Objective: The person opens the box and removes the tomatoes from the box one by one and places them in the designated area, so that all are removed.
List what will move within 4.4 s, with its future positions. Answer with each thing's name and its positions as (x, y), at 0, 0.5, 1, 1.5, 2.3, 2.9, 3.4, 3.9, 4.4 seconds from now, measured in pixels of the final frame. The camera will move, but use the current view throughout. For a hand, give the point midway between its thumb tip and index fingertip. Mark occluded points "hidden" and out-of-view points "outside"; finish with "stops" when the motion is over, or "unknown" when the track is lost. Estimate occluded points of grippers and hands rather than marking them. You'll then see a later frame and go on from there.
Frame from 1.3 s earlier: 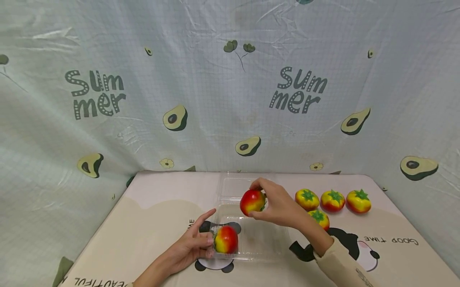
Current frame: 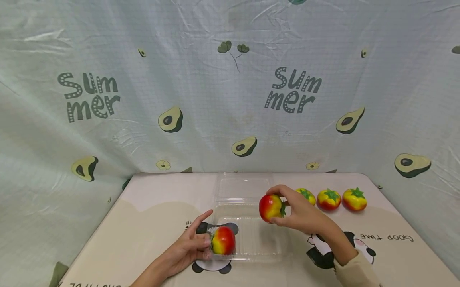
red and yellow tomato: (271, 208) (280, 206) (290, 203) (296, 200) (309, 197) (321, 197) (329, 200) (337, 204) (342, 210)
right hand: (265, 207) (274, 204) (282, 201) (290, 198) (303, 195) (314, 195) (323, 196) (330, 201) (337, 208)

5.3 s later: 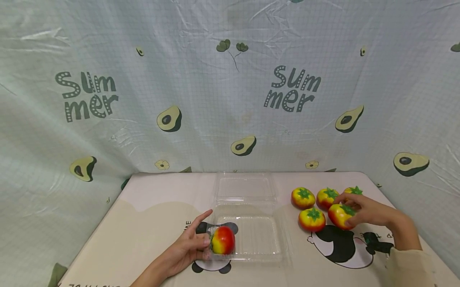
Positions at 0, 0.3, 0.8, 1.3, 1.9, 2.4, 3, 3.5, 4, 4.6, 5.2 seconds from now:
right hand: (337, 214) (336, 215) (334, 216) (334, 217) (333, 215) (332, 216) (334, 214) (334, 208) (327, 200) (316, 195) (306, 193)

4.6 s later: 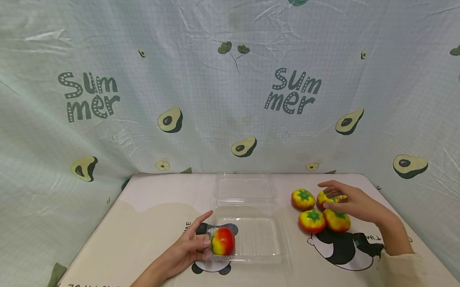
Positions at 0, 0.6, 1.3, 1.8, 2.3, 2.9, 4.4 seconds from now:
right hand: (317, 197) (306, 194) (289, 198) (272, 207) (258, 212) (237, 219) (223, 241)

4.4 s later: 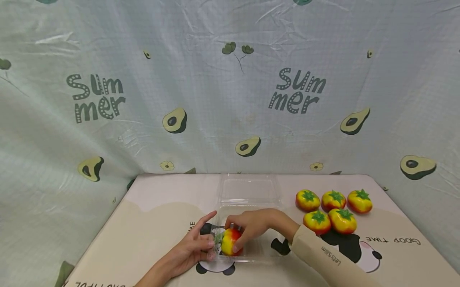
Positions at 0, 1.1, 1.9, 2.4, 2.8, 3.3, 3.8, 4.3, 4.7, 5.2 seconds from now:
red and yellow tomato: (232, 242) (234, 237) (241, 231) (249, 231) (257, 229) (268, 225) (277, 221) (286, 214) (295, 208) (306, 203)
right hand: (227, 240) (229, 236) (236, 232) (245, 232) (252, 229) (263, 225) (273, 221) (283, 214) (293, 208) (304, 202)

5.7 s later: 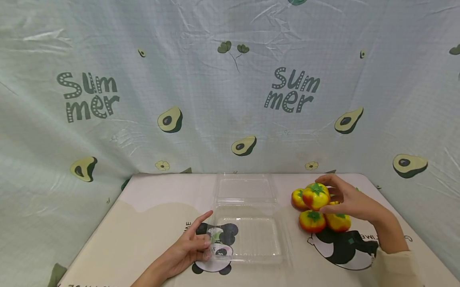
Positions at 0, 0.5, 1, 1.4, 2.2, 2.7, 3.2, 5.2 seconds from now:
red and yellow tomato: (316, 197) (335, 195) (350, 198) (357, 203) (368, 211) (368, 215) (362, 219) (364, 222)
right hand: (314, 195) (331, 194) (347, 196) (354, 200) (364, 208) (363, 211) (362, 216) unknown

